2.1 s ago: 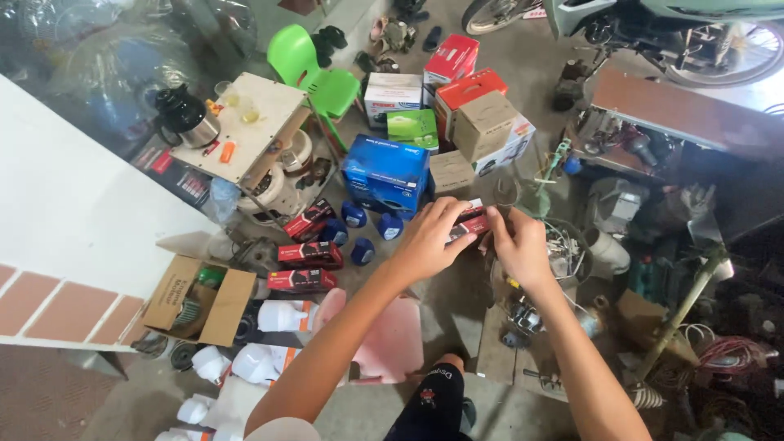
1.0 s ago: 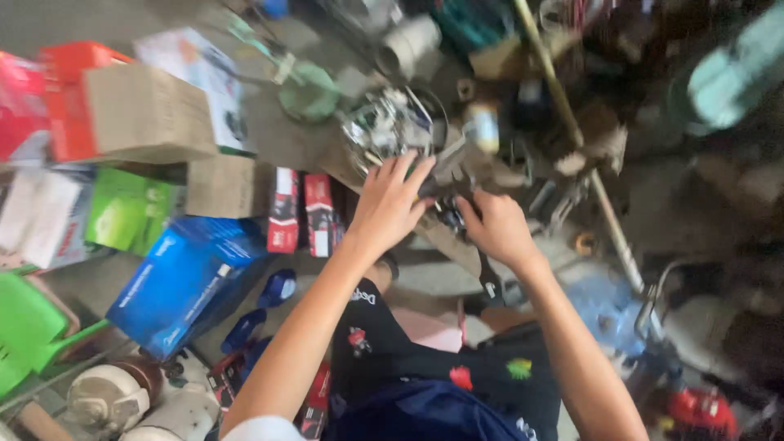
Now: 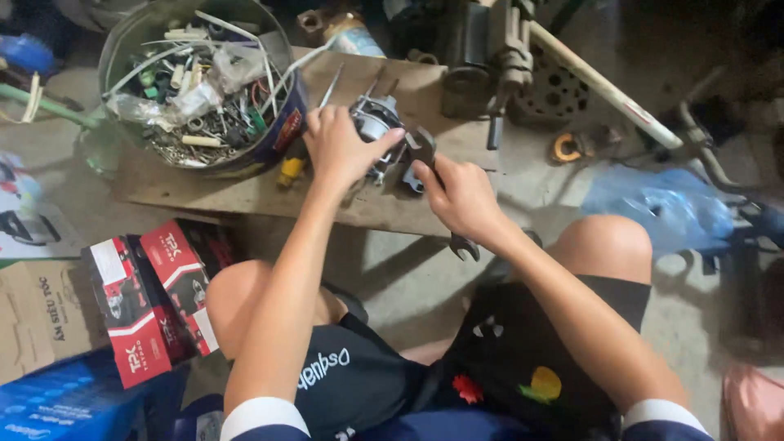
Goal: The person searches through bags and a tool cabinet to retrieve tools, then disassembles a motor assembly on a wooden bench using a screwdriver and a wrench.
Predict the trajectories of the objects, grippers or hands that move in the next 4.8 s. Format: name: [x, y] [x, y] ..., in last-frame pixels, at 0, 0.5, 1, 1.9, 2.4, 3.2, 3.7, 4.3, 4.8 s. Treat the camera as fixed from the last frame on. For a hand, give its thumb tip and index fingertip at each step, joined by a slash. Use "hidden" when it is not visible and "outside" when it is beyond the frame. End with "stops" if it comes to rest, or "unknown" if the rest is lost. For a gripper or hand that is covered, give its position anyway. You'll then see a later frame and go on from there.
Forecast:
silver fan motor with black gearbox: [376, 132] [374, 134] [377, 139] [381, 138] [395, 164] [380, 211] [349, 174] [333, 161] [333, 164]
dark open-ended wrench: [441, 194] [441, 191] [462, 180] [459, 173] [474, 170] [449, 183] [431, 175] [411, 158] [416, 155]
left hand: [401, 146]/[350, 123] [398, 147]/[352, 121] [397, 152]/[363, 111] [404, 156]/[358, 94] [406, 199]/[377, 117] [347, 221]/[371, 170] [365, 213]/[327, 126] [361, 197]/[310, 113] [346, 191]/[329, 128]
right hand: [417, 176]/[435, 189] [417, 171]/[438, 185] [446, 165]/[461, 178] [442, 154]/[454, 162] [458, 161]/[474, 169] [437, 161]/[425, 132] [415, 180]/[396, 146] [408, 162]/[385, 120] [406, 152]/[390, 111]

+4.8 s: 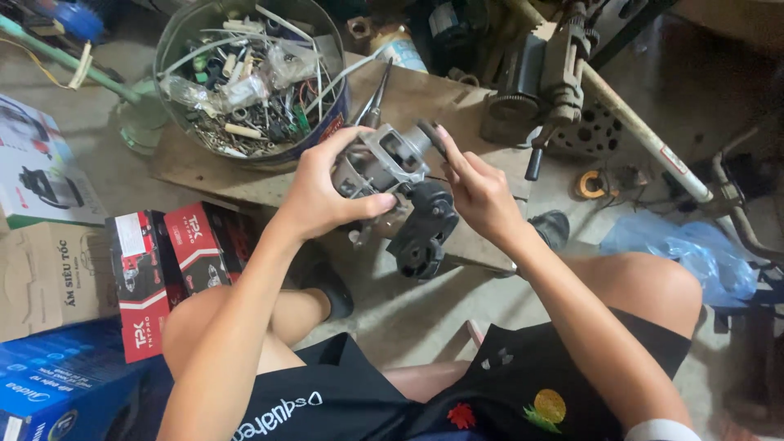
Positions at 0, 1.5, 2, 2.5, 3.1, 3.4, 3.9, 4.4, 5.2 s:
silver fan motor with black gearbox: [376, 174] [389, 174] [371, 167] [375, 168] [396, 187] [385, 169] [391, 157] [416, 147] [423, 175]
dark open-ended wrench: [458, 175] [478, 186] [453, 174] [468, 181] [467, 189] [466, 175] [469, 169] [488, 207] hidden
left hand: [391, 204]/[380, 138] [404, 218]/[380, 127] [379, 203]/[367, 135] [394, 209]/[367, 126] [400, 219]/[399, 155] [403, 207]/[375, 129] [410, 185]/[373, 125] [439, 177]/[401, 121] [439, 222]/[427, 107]
right hand: [448, 171]/[440, 129] [464, 187]/[445, 148] [449, 177]/[439, 133] [461, 185]/[444, 139] [453, 175]/[455, 146] [461, 173]/[456, 138] [470, 172]/[469, 144] [455, 142]/[454, 141] [434, 129]/[424, 151]

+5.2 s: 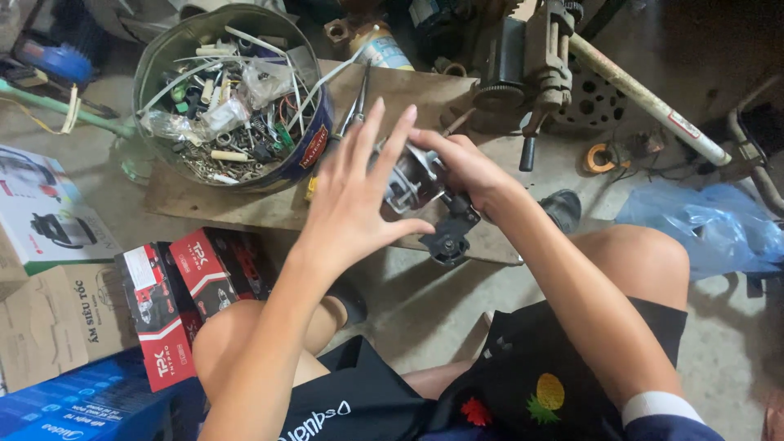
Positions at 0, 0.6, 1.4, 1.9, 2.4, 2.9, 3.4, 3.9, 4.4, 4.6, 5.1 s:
silver fan motor with black gearbox: [412, 181] [396, 168] [405, 168] [404, 169] [409, 169] [407, 172] [410, 155] [410, 166] [410, 167] [408, 171] [407, 178]
left hand: [430, 231]/[401, 116] [412, 195]/[368, 138] [420, 202]/[386, 133] [420, 201]/[385, 133] [430, 197]/[388, 133] [430, 190]/[383, 137] [423, 182]/[406, 163] [423, 186]/[416, 176] [427, 183]/[422, 175] [422, 183]/[401, 155] [400, 172]/[389, 156]
right hand: [416, 134]/[411, 156] [419, 128]/[405, 144] [427, 129]/[413, 149] [428, 127]/[411, 150] [425, 128]/[413, 150] [420, 133]/[408, 151] [432, 117]/[417, 140] [422, 132]/[410, 148] [421, 132]/[408, 148] [423, 132]/[410, 146] [424, 145]/[433, 153]

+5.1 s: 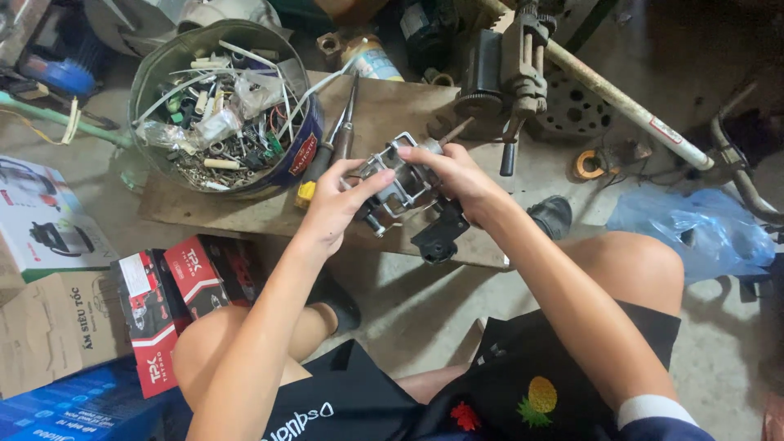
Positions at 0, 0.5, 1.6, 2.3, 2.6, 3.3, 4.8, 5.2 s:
silver fan motor with black gearbox: [392, 184] [392, 177] [402, 159] [397, 159] [394, 162] [383, 163] [391, 162] [387, 159]
screwdriver with brown wooden handle: [347, 127] [347, 127] [347, 127] [347, 127] [347, 127] [347, 127] [310, 156] [323, 195]
left hand: [385, 178]/[375, 163] [381, 170]/[362, 156] [398, 150]/[373, 151] [378, 140]/[375, 138] [377, 140]/[377, 140] [316, 174]/[310, 177] [309, 179]/[296, 188] [309, 222]/[302, 226]
right hand: [407, 151]/[418, 159] [426, 139]/[418, 159] [409, 189]/[427, 137] [397, 172]/[414, 123] [389, 167]/[401, 128] [385, 178]/[386, 138] [383, 173]/[394, 116] [383, 168]/[399, 120]

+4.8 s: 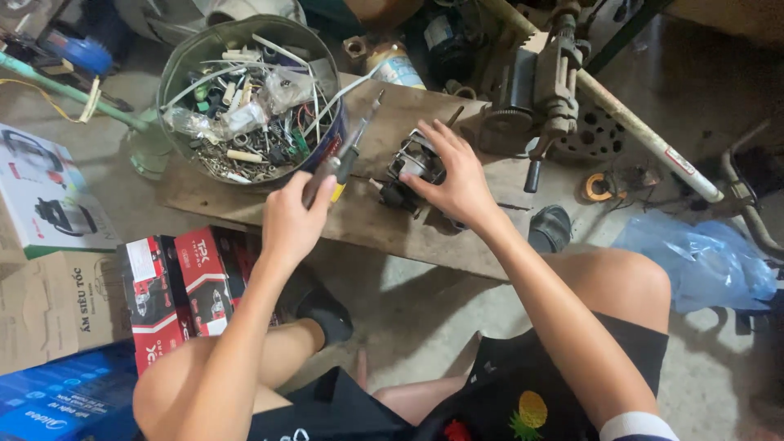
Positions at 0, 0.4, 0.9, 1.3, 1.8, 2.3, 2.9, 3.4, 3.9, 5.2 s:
screwdriver with brown wooden handle: [339, 156] [350, 195] [362, 194] [363, 194] [364, 191] [365, 191] stops
left hand: [335, 178]/[320, 186] [333, 221]/[323, 224] [344, 221]/[331, 229] [347, 219]/[335, 228] [347, 215]/[336, 226] [347, 214]/[336, 225] [349, 213]/[338, 222] [347, 211]/[335, 223] [349, 210]/[334, 222] [314, 204]/[335, 214]

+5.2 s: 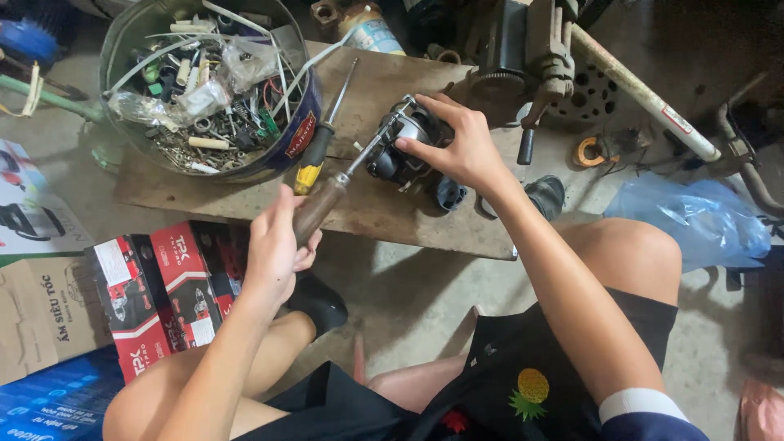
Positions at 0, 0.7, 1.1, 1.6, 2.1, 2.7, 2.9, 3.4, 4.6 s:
left hand: [289, 194]/[314, 202] [302, 208]/[302, 198] [318, 204]/[309, 195] [304, 194]/[302, 194] [323, 223]/[329, 195] [325, 204]/[327, 207] [341, 219]/[335, 200] [308, 202]/[316, 196] [279, 187]/[311, 198]

